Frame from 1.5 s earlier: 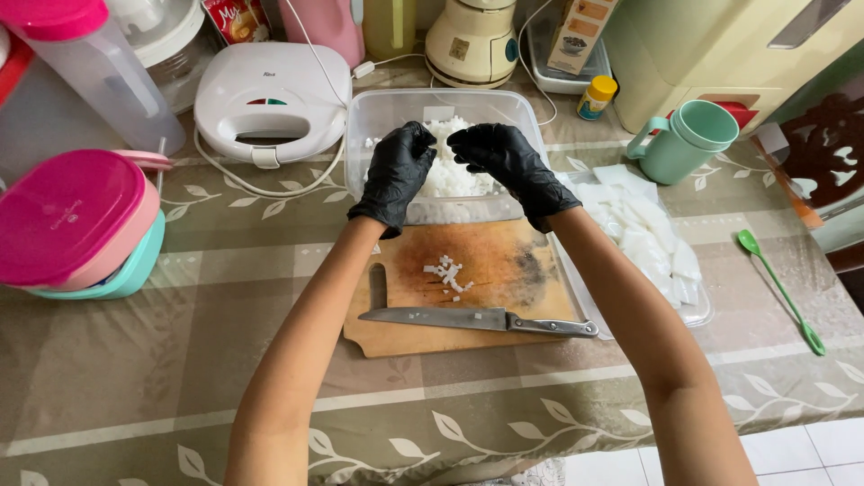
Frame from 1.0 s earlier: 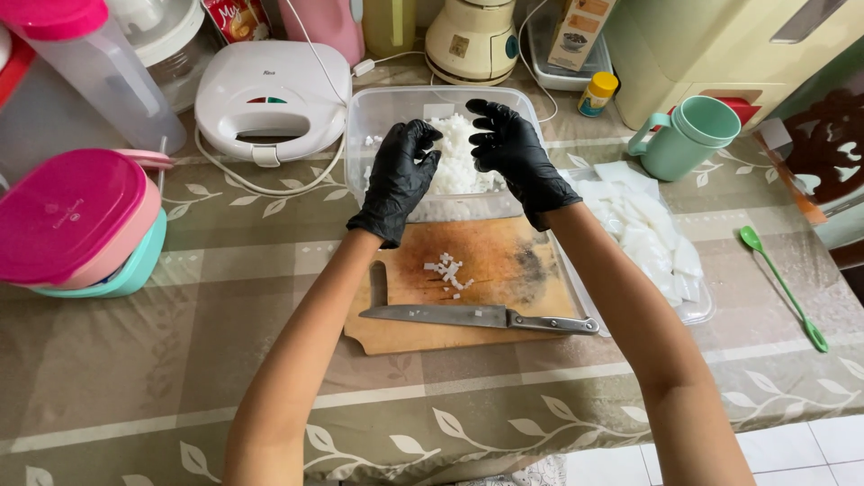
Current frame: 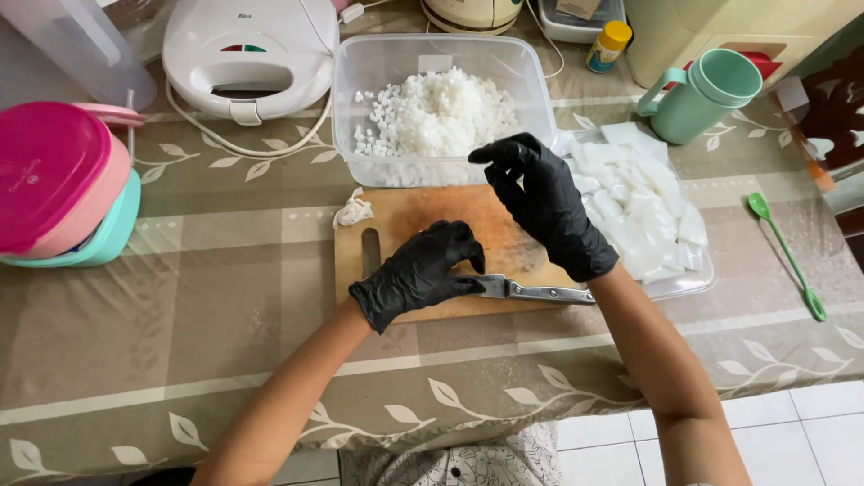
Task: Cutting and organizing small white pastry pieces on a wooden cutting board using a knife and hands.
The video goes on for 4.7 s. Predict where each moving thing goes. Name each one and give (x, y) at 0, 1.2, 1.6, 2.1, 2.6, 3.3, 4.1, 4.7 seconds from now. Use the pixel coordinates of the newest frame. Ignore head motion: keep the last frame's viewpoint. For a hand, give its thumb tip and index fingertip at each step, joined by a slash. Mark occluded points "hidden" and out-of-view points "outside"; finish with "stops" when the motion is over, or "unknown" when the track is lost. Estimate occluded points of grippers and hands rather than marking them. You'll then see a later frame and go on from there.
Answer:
handful of diced white pieces: hidden (440, 243) (445, 246) (448, 242) (445, 195) (435, 115) hidden hidden
left hand: (487, 280)/(487, 251) (448, 254)/(432, 203) (452, 250)/(437, 222) (450, 239)/(445, 228) (453, 198)/(453, 176) (435, 123)/(446, 108) (443, 118)/(441, 115) (444, 251)/(434, 216)
right hand: (488, 163)/(477, 146) (431, 243)/(424, 212) (444, 255)/(447, 241) (443, 251)/(446, 232) (449, 211)/(446, 177) (444, 138)/(450, 121) (458, 135)/(458, 123) (441, 255)/(431, 231)

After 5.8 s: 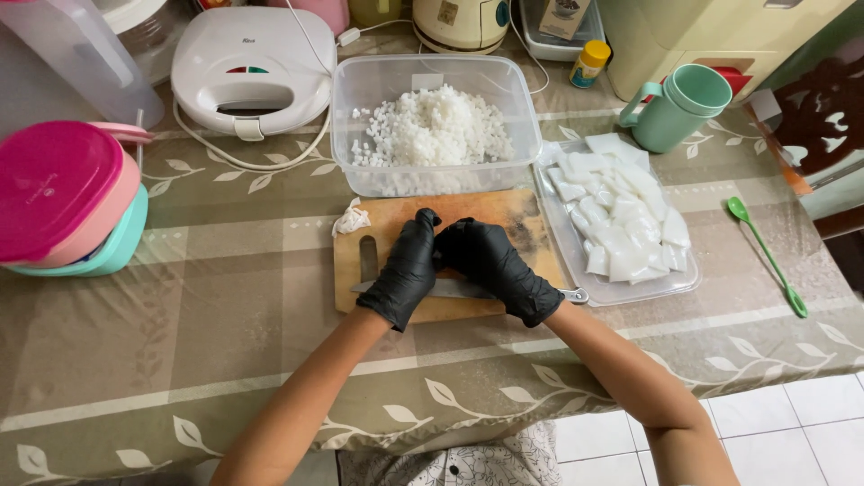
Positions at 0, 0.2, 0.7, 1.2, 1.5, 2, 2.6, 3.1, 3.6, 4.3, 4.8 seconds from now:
left hand: (440, 251)/(436, 223) (445, 249)/(439, 220) (449, 201)/(445, 172) (427, 118)/(435, 96) (427, 123)/(430, 103) (426, 121)/(428, 105) (424, 125)/(426, 110) (426, 122)/(427, 106) (423, 127)/(422, 111) (423, 130)/(422, 113) (436, 177)/(435, 154)
right hand: (438, 260)/(440, 245) (436, 261)/(441, 241) (435, 212)/(441, 189) (442, 134)/(441, 119) (440, 123)/(440, 112) (465, 111)/(455, 112) (470, 107)/(452, 104) (450, 130)/(437, 127) (433, 143)/(425, 142) (434, 123)/(429, 137) (457, 140)/(445, 108)

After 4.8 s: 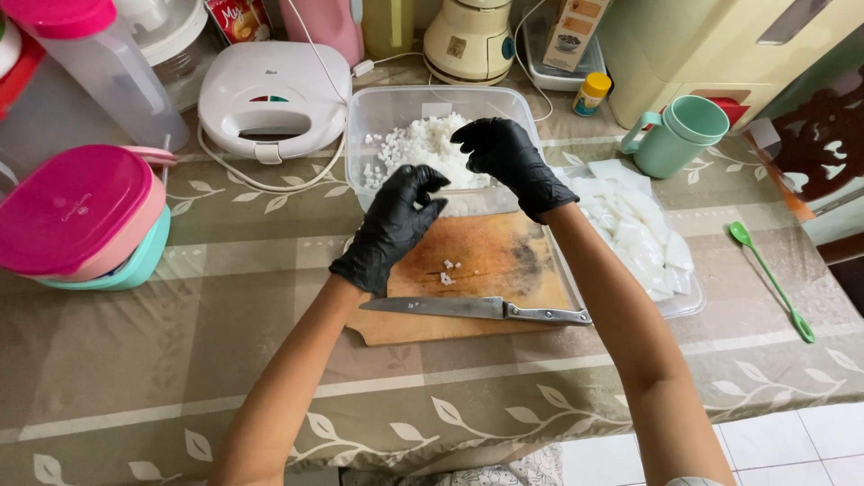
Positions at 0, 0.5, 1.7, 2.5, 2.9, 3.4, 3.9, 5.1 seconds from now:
left hand: (445, 202)/(445, 180) (461, 281)/(452, 243) (448, 263)/(440, 240) (453, 259)/(449, 253) (464, 179)/(457, 165) (441, 142)/(443, 130) (435, 147)/(434, 132) (410, 236)/(412, 225)
right hand: (466, 166)/(454, 136) (477, 267)/(468, 250) (447, 276)/(453, 261) (442, 261)/(452, 254) (460, 173)/(474, 166) (449, 178)/(454, 160) (464, 150)/(459, 139) (435, 281)/(432, 261)

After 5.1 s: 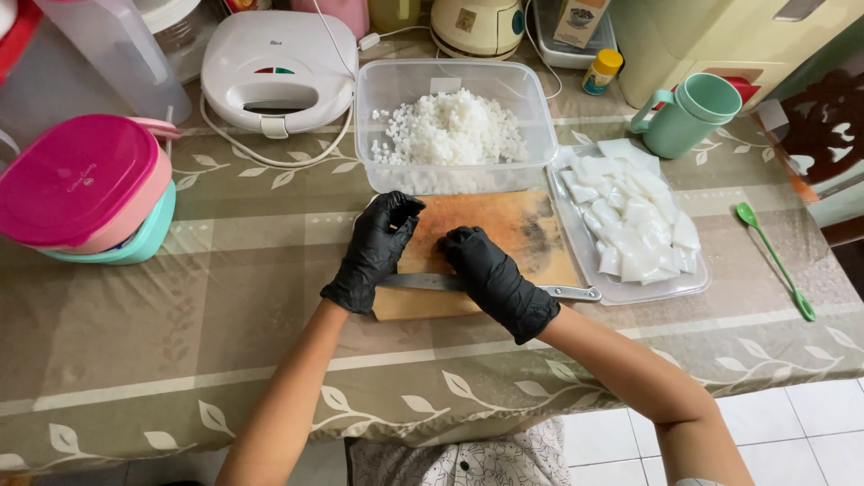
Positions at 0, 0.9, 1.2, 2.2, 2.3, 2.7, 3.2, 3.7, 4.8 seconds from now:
right hand: (441, 259)/(438, 239) (441, 232)/(436, 216) (430, 237)/(423, 218) (447, 153)/(445, 146) (439, 159)/(439, 150) (449, 141)/(445, 123) (453, 137)/(444, 129) (449, 265)/(444, 246) (454, 243)/(442, 230)

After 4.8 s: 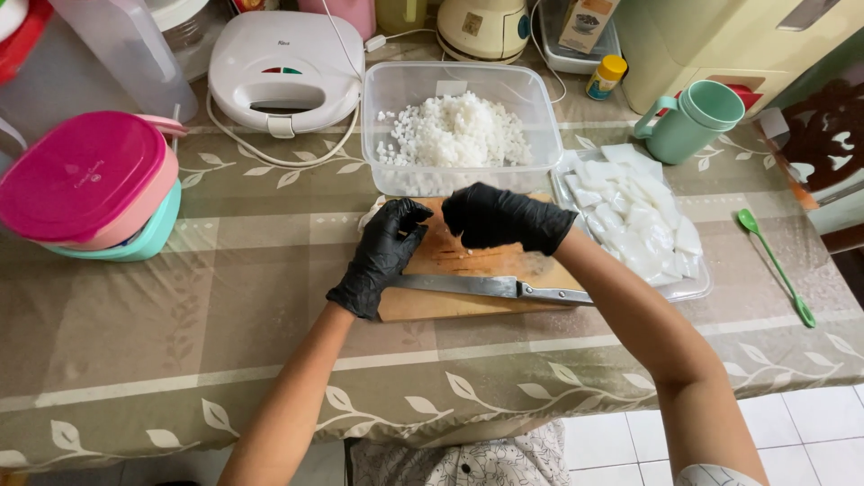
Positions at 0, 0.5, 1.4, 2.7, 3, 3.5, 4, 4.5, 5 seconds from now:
flat white pastry slice: hidden hidden hidden (622, 192) (623, 193) (629, 189) (604, 194) (452, 250) (451, 253)
left hand: (424, 224)/(428, 208) (426, 225)/(427, 210) (443, 231)/(447, 218) (584, 208)/(592, 189) (585, 207)/(595, 191) (595, 202)/(607, 185) (595, 211)/(583, 181) (454, 253)/(450, 238) (438, 254)/(436, 237)
right hand: (458, 244)/(446, 231) (467, 144)/(454, 136) (587, 179)/(586, 163) (662, 196)/(665, 171) (657, 196)/(659, 180) (658, 186)/(661, 179) (633, 193)/(631, 179) (468, 248)/(472, 236) (471, 248)/(467, 233)

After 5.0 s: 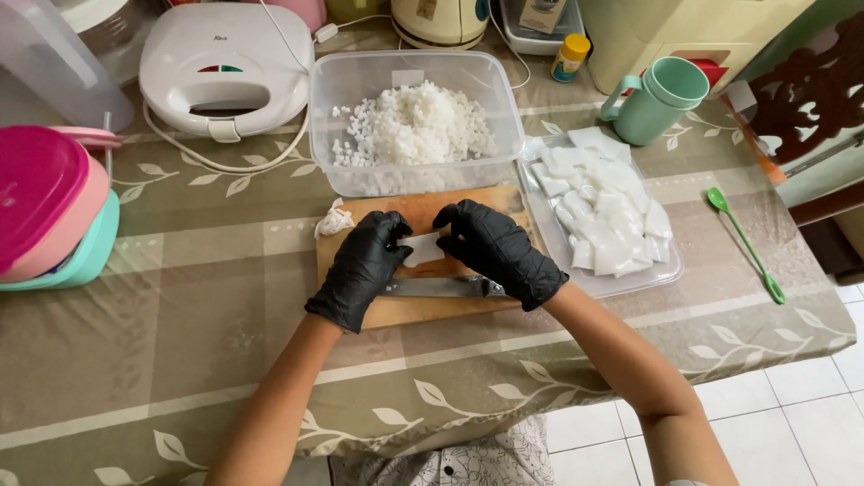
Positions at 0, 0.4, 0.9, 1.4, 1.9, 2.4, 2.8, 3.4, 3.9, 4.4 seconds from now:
flat white pastry slice: (423, 248) (427, 246) (442, 248) (437, 238) (431, 228) (427, 222) (430, 235) (433, 247) stops
left hand: (409, 249)/(407, 232) (421, 254)/(417, 229) (444, 259)/(447, 244) (446, 250)/(437, 238) (433, 226)/(427, 217) (433, 222)/(427, 215) (435, 225)/(433, 219) (434, 231)/(429, 216) (427, 225)/(422, 207) (374, 191)/(375, 179)
right hand: (443, 243)/(438, 227) (433, 228)/(432, 215) (468, 243)/(457, 240) (475, 254)/(467, 245) (446, 241)/(446, 224) (437, 245)/(426, 240) (488, 211)/(469, 215) (461, 148)/(463, 152) (462, 142)/(470, 142) (470, 295)/(483, 288)

